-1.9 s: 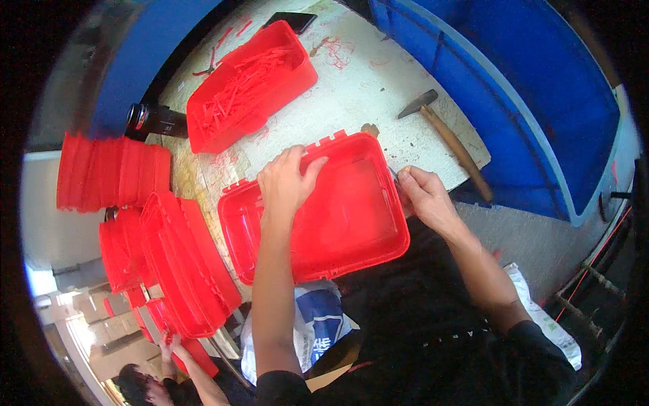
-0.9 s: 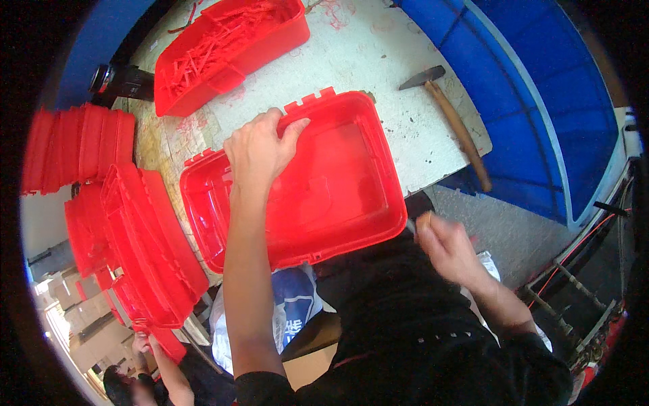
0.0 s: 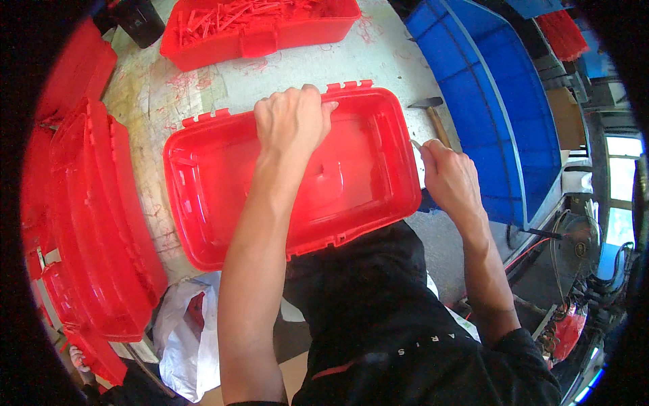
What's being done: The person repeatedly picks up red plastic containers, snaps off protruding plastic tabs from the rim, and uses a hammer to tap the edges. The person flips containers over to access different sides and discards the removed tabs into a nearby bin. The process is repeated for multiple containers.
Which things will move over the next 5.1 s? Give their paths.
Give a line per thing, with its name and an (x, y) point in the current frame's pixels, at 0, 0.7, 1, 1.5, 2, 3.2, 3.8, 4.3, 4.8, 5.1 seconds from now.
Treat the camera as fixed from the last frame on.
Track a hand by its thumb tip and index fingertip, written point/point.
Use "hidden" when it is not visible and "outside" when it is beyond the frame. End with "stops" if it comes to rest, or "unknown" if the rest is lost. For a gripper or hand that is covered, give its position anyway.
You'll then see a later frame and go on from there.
red plastic toolbox lid: (294, 175) (296, 172) (294, 173) (295, 176) (294, 175) (283, 173) (283, 184) (294, 185) stops
yellow-handled trimming knife: (419, 148) (428, 204) (414, 148) (417, 150) (422, 186) (424, 192) (416, 170) (412, 192) (416, 174) (419, 181)
left hand: (331, 106)/(305, 105) (326, 105)/(299, 103) (326, 111)/(299, 104) (327, 111)/(302, 107) (324, 111)/(299, 107) (309, 114)/(279, 109) (310, 118)/(278, 115) (314, 118)/(285, 118) (322, 118)/(289, 114) (325, 118)/(293, 116)
right hand: (424, 149)/(429, 157) (438, 207)/(437, 209) (425, 153)/(426, 159) (424, 154)/(428, 162) (431, 193)/(434, 197) (420, 196)/(422, 199) (421, 177)/(421, 184) (421, 190)/(428, 194) (426, 181)/(433, 185) (429, 185)/(436, 188)

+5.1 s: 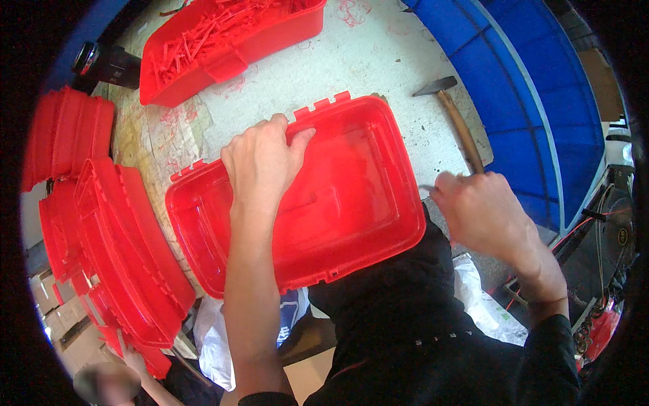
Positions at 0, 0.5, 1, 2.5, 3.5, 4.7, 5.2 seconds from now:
red plastic toolbox lid: (299, 198) (292, 200) (244, 208) (257, 191) (262, 193) (316, 223) (316, 227)
yellow-handled trimming knife: (429, 189) (422, 153) (415, 124) stops
red plastic carry handle: hidden hidden hidden (267, 394) (362, 89) (311, 214) (315, 213)
left hand: (311, 131)/(279, 134) (298, 133)/(276, 133) (362, 256)/(368, 224) (228, 379)/(229, 377) (207, 207)/(162, 185) (289, 138)/(253, 125) (291, 142)/(259, 129)
right hand: (438, 196)/(448, 196) (429, 155)/(435, 158) (391, 67)/(379, 57) (295, 381)/(263, 378) (370, 105)/(366, 98) (319, 230)/(325, 220) (310, 213)/(316, 220)

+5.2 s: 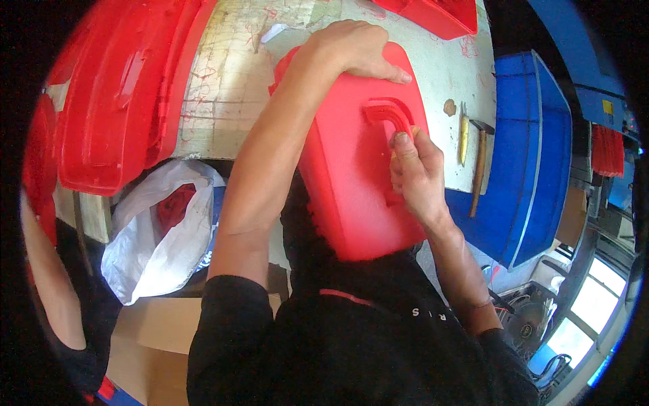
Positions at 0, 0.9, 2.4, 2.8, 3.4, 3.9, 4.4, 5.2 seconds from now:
red plastic toolbox lid: (357, 154) (358, 150) (356, 146) (357, 150) (329, 167) (339, 190) (345, 180) (348, 183)
yellow-handled trimming knife: (463, 137) (463, 137) (462, 143) (451, 192) (498, 140) (393, 189) (391, 186) (384, 187)
red plastic carry handle: (400, 137) (404, 153) (384, 143) (354, 117) (353, 186) (370, 201) (390, 198) (383, 205)
left hand: (402, 81)/(371, 53) (408, 65)/(372, 57) (418, 95)/(408, 85) (373, 72)/(338, 78) (284, 181)/(290, 135) (326, 222)/(301, 166) (360, 236)/(319, 168) (354, 240)/(308, 169)
right hand: (400, 133)/(391, 143) (411, 122)/(411, 120) (456, 160)/(460, 149) (440, 187)/(431, 183) (505, 128)/(475, 109) (401, 190)/(398, 195) (401, 190)/(402, 194) (397, 195)/(405, 197)

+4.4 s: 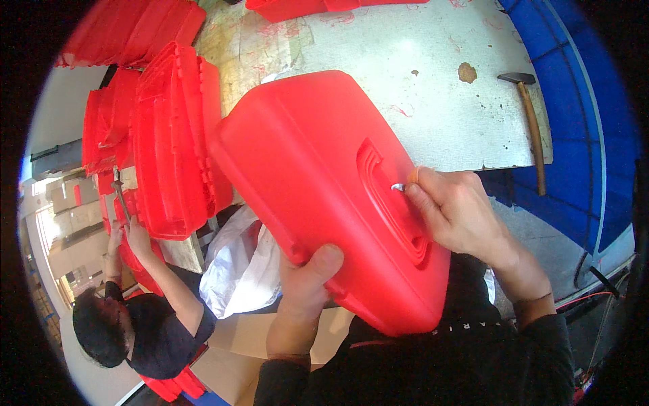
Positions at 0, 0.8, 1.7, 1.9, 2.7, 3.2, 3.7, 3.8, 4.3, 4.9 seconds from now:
red plastic toolbox lid: (333, 198) (334, 201) (340, 202) (350, 198) (88, 163) (141, 140) stops
red plastic toolbox lid: hidden hidden hidden hidden hidden hidden (543, 97) (553, 104) (594, 89) (345, 105)
yellow-handled trimming knife: (403, 188) (398, 191) (414, 214) (460, 247) (481, 113) stops
red plastic carry handle: (383, 205) (380, 212) (370, 215) (359, 221) hidden hidden hidden hidden hidden hidden
left hand: (331, 250)/(315, 193) (327, 254)/(305, 196) (300, 252)/(299, 197) (273, 253)/(298, 187) (122, 130)/(110, 136) (154, 100)/(138, 100) (381, 212)/(377, 222) (389, 233)/(387, 237) (458, 182)/(456, 188) (232, 124)/(259, 102)
right hand: (410, 190)/(419, 193) (407, 197)/(423, 195) (404, 230)/(418, 209) (443, 254)/(455, 241) (534, 177)/(535, 160) (608, 150)/(608, 147) (563, 95)/(566, 77) (545, 110)/(548, 95) unknown

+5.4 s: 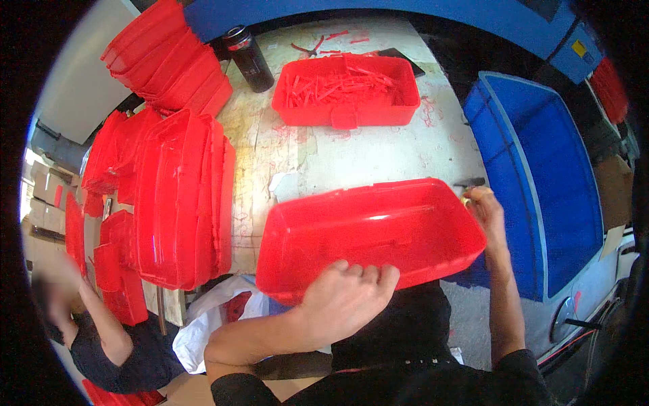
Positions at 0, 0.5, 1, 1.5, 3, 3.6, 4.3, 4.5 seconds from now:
red plastic toolbox lid: (370, 239) (362, 228) (362, 225) (358, 215) (358, 215) (358, 215) (360, 223) (351, 230)
small red plastic sprue strip: hidden hidden (372, 74) (396, 219) (423, 282) (440, 255) (485, 242) (490, 232)
left hand: (380, 291)/(368, 277) (376, 279)/(364, 273) (361, 268)/(357, 262) (354, 235)/(364, 230) (417, 289)/(415, 266) (390, 271)/(392, 259) (430, 185)/(447, 175) (409, 171)/(409, 160)
right hand: (470, 202)/(469, 193) (368, 90)/(363, 85) (376, 73)/(377, 71) (431, 211)/(420, 207) (443, 286)/(440, 279) (436, 273)/(444, 243) (486, 248)/(477, 248) (489, 239)/(484, 236)

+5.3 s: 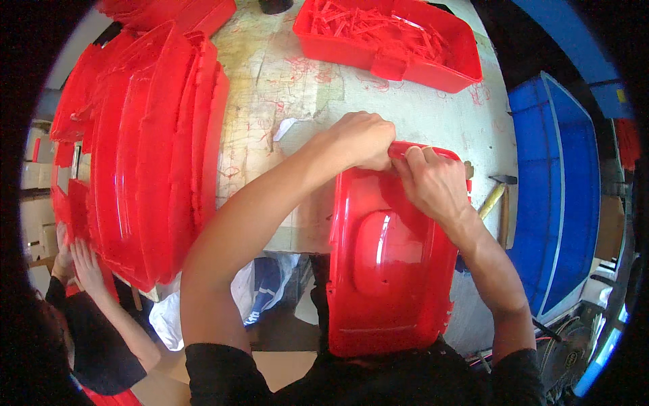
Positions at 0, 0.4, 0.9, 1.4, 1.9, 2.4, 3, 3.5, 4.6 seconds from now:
red plastic toolbox lid: (393, 252) (390, 251) (386, 249) (384, 249) (380, 247) (379, 247) (382, 246) (385, 244) (394, 239)
left hand: (384, 164)/(374, 148) (382, 162)/(370, 149) (382, 158)/(369, 147) (386, 160)/(369, 144) (380, 158)/(367, 146) (384, 157)/(377, 145) (379, 154)/(379, 144) (380, 150)/(382, 140) (378, 143)/(385, 133)

